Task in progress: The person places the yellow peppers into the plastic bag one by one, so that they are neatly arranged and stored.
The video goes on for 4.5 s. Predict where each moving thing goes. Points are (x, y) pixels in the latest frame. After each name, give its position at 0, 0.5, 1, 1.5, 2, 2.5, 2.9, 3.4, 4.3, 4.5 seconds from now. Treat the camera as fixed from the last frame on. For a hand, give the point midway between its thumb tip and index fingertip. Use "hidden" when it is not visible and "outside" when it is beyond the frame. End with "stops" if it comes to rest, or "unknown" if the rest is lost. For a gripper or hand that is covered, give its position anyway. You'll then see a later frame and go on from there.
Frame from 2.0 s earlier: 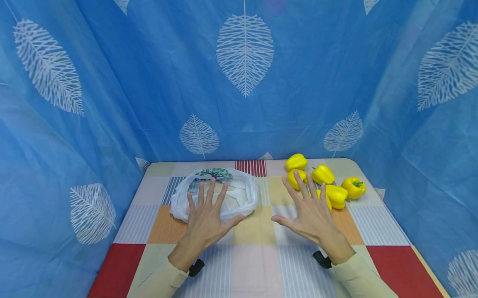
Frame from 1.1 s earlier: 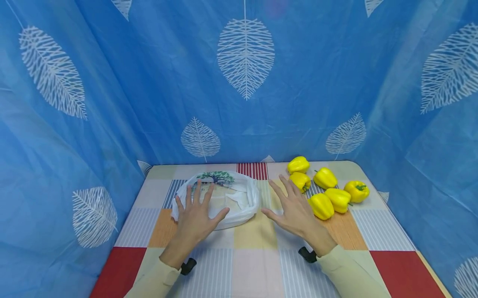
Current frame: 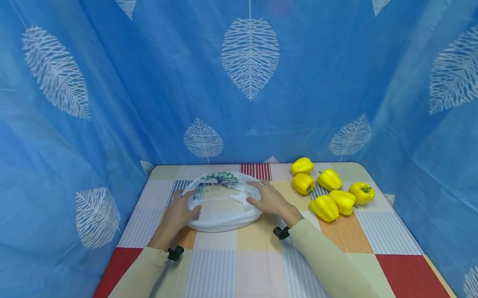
white plastic bag: (222, 202) (230, 208) (238, 210) (244, 211) (249, 210) (251, 210) (249, 210) (250, 210) stops
left hand: (197, 200) (200, 205) (207, 208) (212, 209) (215, 207) stops
right hand: (249, 191) (260, 199) (269, 203) (274, 203) (289, 182) (303, 180) (303, 182) (304, 182) (306, 180) (307, 178)

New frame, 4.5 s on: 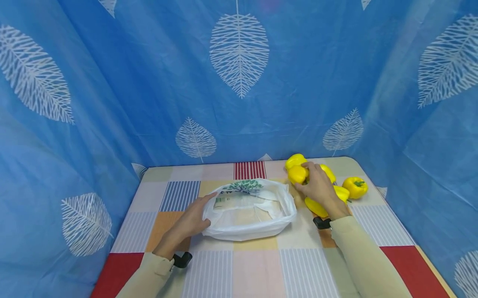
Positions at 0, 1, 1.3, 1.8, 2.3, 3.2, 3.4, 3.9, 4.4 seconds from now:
yellow bell pepper: (297, 175) (281, 171) (273, 174) (261, 178) (249, 186) (232, 196) (231, 197) (227, 198) (226, 197)
right hand: (301, 175) (284, 171) (275, 173) (263, 178) (249, 186) (231, 197) (230, 198) (227, 199) (226, 198)

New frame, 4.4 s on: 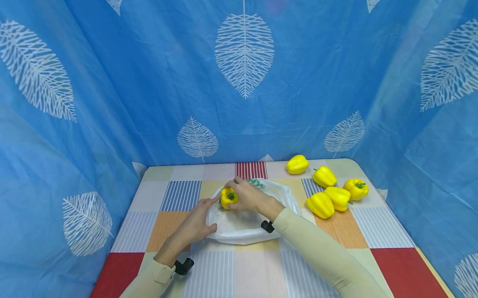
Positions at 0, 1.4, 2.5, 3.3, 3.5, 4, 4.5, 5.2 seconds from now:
right hand: (228, 199) (264, 168) (295, 162) (294, 164) (295, 165) stops

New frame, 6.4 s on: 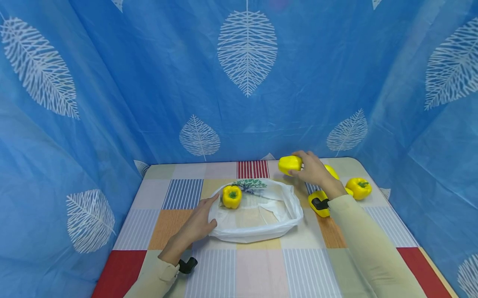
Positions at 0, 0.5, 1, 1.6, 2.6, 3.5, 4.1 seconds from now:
yellow bell pepper: (290, 165) (288, 164) (285, 163) (278, 165) (271, 175) (264, 184) (258, 189)
right hand: (293, 163) (291, 162) (288, 161) (283, 164) (273, 174) (261, 184) (255, 190)

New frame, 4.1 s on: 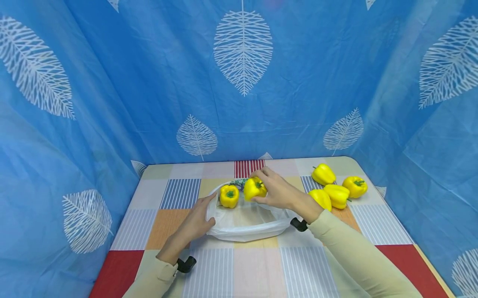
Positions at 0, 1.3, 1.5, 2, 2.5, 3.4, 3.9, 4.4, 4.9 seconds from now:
right hand: (252, 190) (249, 191) (249, 191) (248, 192) (248, 191) (254, 190) (274, 188) (299, 188) (313, 195)

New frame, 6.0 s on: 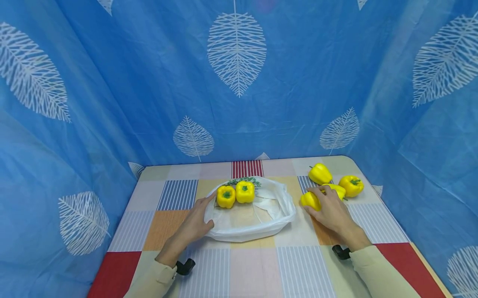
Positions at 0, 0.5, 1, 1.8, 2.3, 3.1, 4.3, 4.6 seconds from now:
yellow bell pepper: (310, 200) (310, 201) (309, 200) (306, 197) (307, 192) (298, 182) (270, 192) (268, 191)
right hand: (310, 199) (310, 199) (309, 197) (307, 188) (307, 185) (294, 178) (266, 186) (265, 187)

